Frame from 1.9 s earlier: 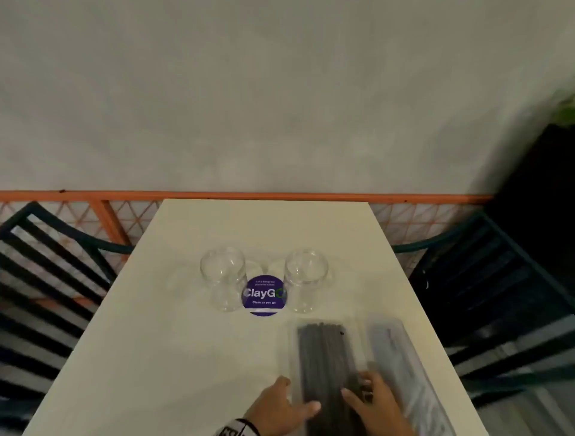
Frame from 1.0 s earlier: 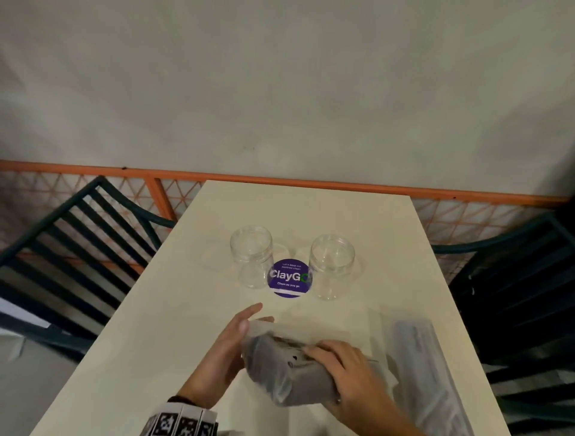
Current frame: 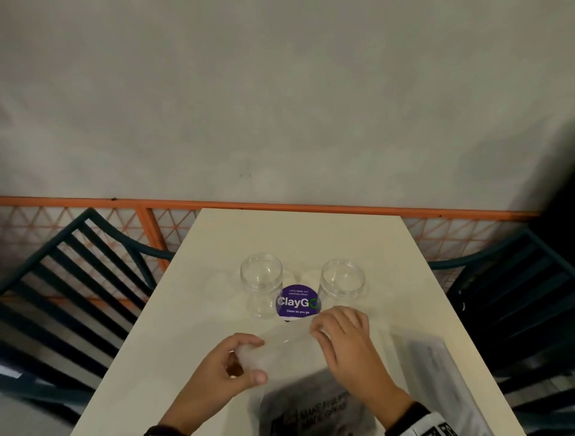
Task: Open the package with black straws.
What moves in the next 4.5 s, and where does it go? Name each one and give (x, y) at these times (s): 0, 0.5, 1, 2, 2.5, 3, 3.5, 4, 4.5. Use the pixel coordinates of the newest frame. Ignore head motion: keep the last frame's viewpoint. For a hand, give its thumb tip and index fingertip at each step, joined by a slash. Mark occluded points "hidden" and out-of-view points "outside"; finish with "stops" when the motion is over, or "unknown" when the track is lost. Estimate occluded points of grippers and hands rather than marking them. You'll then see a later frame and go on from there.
frosted plastic bag with printed logo: (307, 382) (283, 377) (314, 383) (303, 389) (303, 383) (301, 375) (307, 349) (293, 357) (293, 365)
bundle of black straws: (314, 406) (290, 406) (310, 417) (305, 428) (301, 416) (298, 408) (309, 375) (290, 379) (292, 387)
left hand: (272, 380)/(264, 351) (211, 323)/(217, 327) (316, 332)/(319, 313) (220, 326)/(223, 326) (280, 321)/(276, 335) (277, 347)/(278, 312) (253, 340)/(257, 339) (248, 341)/(259, 333) (243, 335)/(265, 315)
right hand: (312, 333)/(310, 334) (339, 337)/(344, 341) (349, 335)/(351, 333) (399, 333)/(393, 335) (387, 343)/(383, 345) (357, 323)/(357, 319) (362, 300)/(345, 291) (355, 316)/(353, 321) (351, 323)/(354, 320)

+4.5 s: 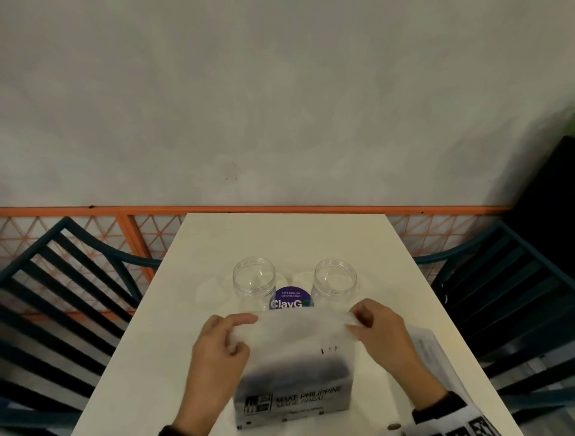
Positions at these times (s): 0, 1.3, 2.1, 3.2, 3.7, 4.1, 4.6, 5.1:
frosted plastic bag with printed logo: (295, 369) (289, 359) (291, 366) (295, 374) (290, 375) (290, 377) (299, 383) (289, 392)
bundle of black straws: (295, 391) (289, 375) (291, 368) (295, 379) (290, 375) (290, 386) (296, 384) (289, 393)
left hand: (242, 342)/(265, 321) (235, 340)/(233, 338) (254, 365)/(242, 323) (234, 367)/(240, 366) (234, 369)/(227, 368) (233, 363)/(244, 377) (248, 373)/(247, 375) (222, 382)/(233, 379)
right hand: (347, 323)/(352, 320) (351, 323)/(349, 325) (353, 342)/(355, 321) (356, 362)/(359, 353) (350, 351)/(352, 357) (347, 361)/(346, 361) (359, 376)/(357, 362) (338, 371)/(350, 358)

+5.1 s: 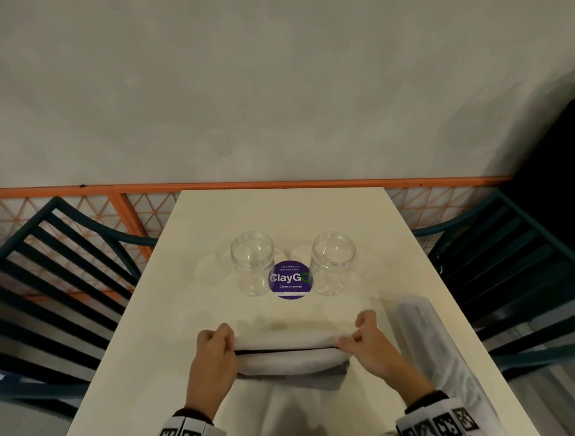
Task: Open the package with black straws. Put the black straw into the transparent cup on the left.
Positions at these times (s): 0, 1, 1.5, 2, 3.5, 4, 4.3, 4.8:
frosted plastic bag with printed logo: (290, 359) (272, 366) (284, 355) (291, 332) (296, 344) (281, 345) (278, 341) (277, 334)
bundle of black straws: (290, 360) (262, 344) (283, 331) (293, 331) (299, 344) (294, 337) (299, 333) (304, 316)
left hand: (224, 352)/(234, 348) (239, 343)/(245, 312) (263, 334)/(264, 295) (253, 335)/(246, 302) (257, 316)/(251, 320) (255, 316)/(247, 315) (246, 308)/(250, 308) (260, 311)/(253, 319)
right hand: (338, 338)/(349, 326) (264, 350)/(257, 325) (270, 336)/(262, 311) (300, 326)/(294, 298) (303, 316)/(297, 304) (296, 331)/(291, 307) (290, 332)/(288, 305) (286, 327)/(292, 280)

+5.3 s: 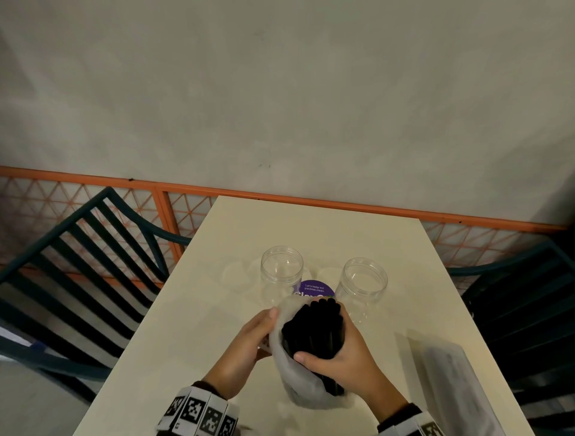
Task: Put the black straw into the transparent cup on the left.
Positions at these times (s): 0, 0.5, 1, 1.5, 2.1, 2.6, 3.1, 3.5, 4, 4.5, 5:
frosted plastic bag with printed logo: (295, 369) (289, 371) (302, 359) (298, 351) (303, 351) (311, 363) (321, 366) (323, 362) (365, 236) (333, 205) (319, 200)
bundle of black straws: (316, 340) (313, 341) (310, 321) (295, 303) (301, 301) (305, 308) (320, 328) (322, 327) (321, 254) (309, 239) (299, 243)
left hand: (276, 310)/(294, 317) (265, 328)/(267, 307) (276, 353)/(269, 318) (293, 330)/(270, 330) (306, 354)/(295, 350) (326, 325)/(292, 263) (345, 311)/(328, 281) (343, 315)/(351, 304) (281, 245)/(281, 224) (312, 265)/(273, 234) (306, 262)/(273, 242)
right hand: (295, 356)/(311, 305) (306, 399)/(314, 316) (331, 362)/(330, 334) (314, 368)/(317, 340) (321, 353)/(317, 330) (325, 355)/(326, 344) (317, 361)/(314, 345) (324, 362)/(320, 350) (353, 247)/(344, 235) (320, 218)/(314, 225) (307, 245)/(299, 229)

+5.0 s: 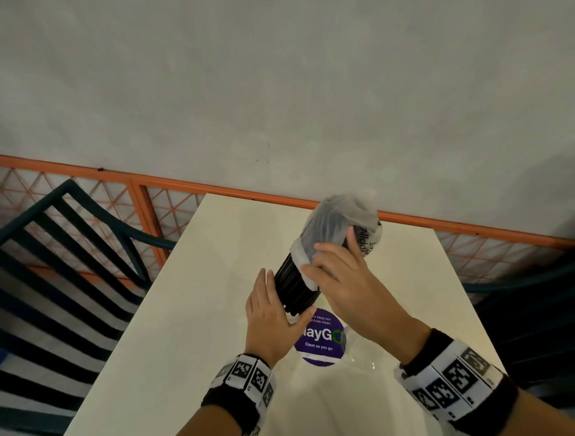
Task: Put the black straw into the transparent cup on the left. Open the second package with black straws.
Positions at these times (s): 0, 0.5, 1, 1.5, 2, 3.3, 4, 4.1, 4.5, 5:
frosted plastic bag with printed logo: (340, 229) (312, 219) (389, 306) outside outside outside outside outside stops
bundle of black straws: (305, 271) (293, 280) (290, 291) stops
left hand: (317, 307)/(273, 272) (312, 313)/(269, 271) (304, 320)/(294, 319) outside/(320, 418) outside outside outside outside outside outside
right hand: (320, 289)/(312, 268) (318, 272)/(307, 269) (372, 340)/(413, 267) outside outside outside outside outside outside outside

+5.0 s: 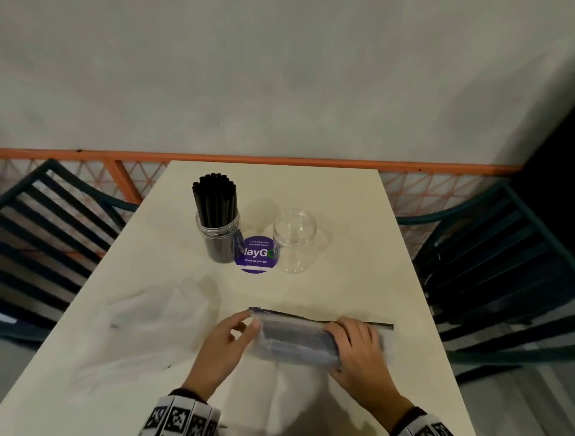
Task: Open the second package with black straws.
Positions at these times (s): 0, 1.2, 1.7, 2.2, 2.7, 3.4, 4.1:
black-zippered bag of black straws: (314, 341) (267, 338) (276, 338) (276, 334) (279, 329) (285, 317) (284, 316)
left hand: (259, 320)/(259, 313) (196, 262)/(198, 265) (279, 279)/(284, 277) (238, 279)/(241, 255) (244, 278)/(236, 262) (242, 260)/(254, 260) (230, 276)/(226, 267)
right hand: (326, 375)/(323, 337) (332, 298)/(335, 303) (348, 304)/(343, 300) (346, 295)/(343, 290) (356, 280)/(347, 270) (323, 281)/(312, 277) (351, 273)/(351, 266)

